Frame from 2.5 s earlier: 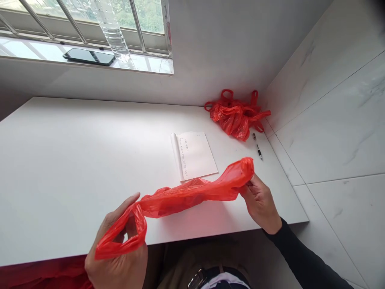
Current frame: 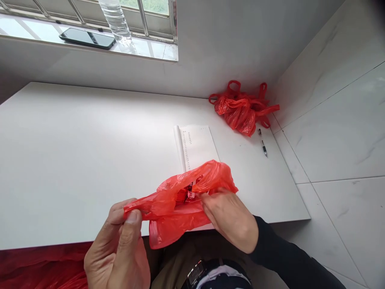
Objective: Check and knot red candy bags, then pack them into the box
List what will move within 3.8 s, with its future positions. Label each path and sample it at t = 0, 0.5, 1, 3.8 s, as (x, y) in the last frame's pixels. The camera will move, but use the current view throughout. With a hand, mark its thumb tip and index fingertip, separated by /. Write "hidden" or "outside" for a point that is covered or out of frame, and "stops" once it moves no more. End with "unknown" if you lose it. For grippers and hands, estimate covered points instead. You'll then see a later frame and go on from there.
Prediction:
red plastic candy bag: (183, 205) (186, 204) (187, 203) (194, 211)
left hand: (138, 214)/(135, 210) (153, 217)/(141, 208) (152, 215)/(147, 212) (153, 238)/(131, 218)
right hand: (207, 205)/(196, 199) (211, 199)/(201, 196) (205, 191)/(198, 182) (247, 210)/(244, 213)

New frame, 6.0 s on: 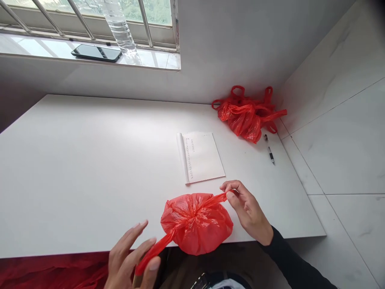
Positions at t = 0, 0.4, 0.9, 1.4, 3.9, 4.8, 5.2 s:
red plastic candy bag: (197, 222) (203, 222) (205, 240) outside hidden hidden hidden
red plastic candy bag: (242, 118) (242, 118) (242, 118) hidden (226, 113) (202, 198) (206, 196)
left hand: (161, 252)/(162, 237) (205, 243)/(204, 217) (206, 245)/(208, 229) outside unknown
right hand: (226, 197)/(225, 200) (209, 232)/(204, 228) (225, 224)/(229, 218) (226, 217)/(228, 206) (224, 110)/(222, 105) (237, 189)/(231, 179) (230, 197)/(221, 188)

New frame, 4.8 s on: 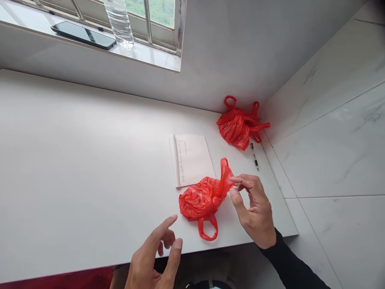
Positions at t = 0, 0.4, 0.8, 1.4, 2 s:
red plastic candy bag: (202, 201) (203, 199) (192, 205) (195, 207) (196, 210)
left hand: (181, 239)/(179, 216) (194, 211)/(200, 208) (179, 217)/(184, 213) (174, 220)/(178, 215) (156, 225)/(157, 217)
right hand: (233, 192)/(228, 182) (224, 201)/(216, 192) (211, 204)/(202, 195) (218, 203)/(215, 205) (228, 202)/(226, 206)

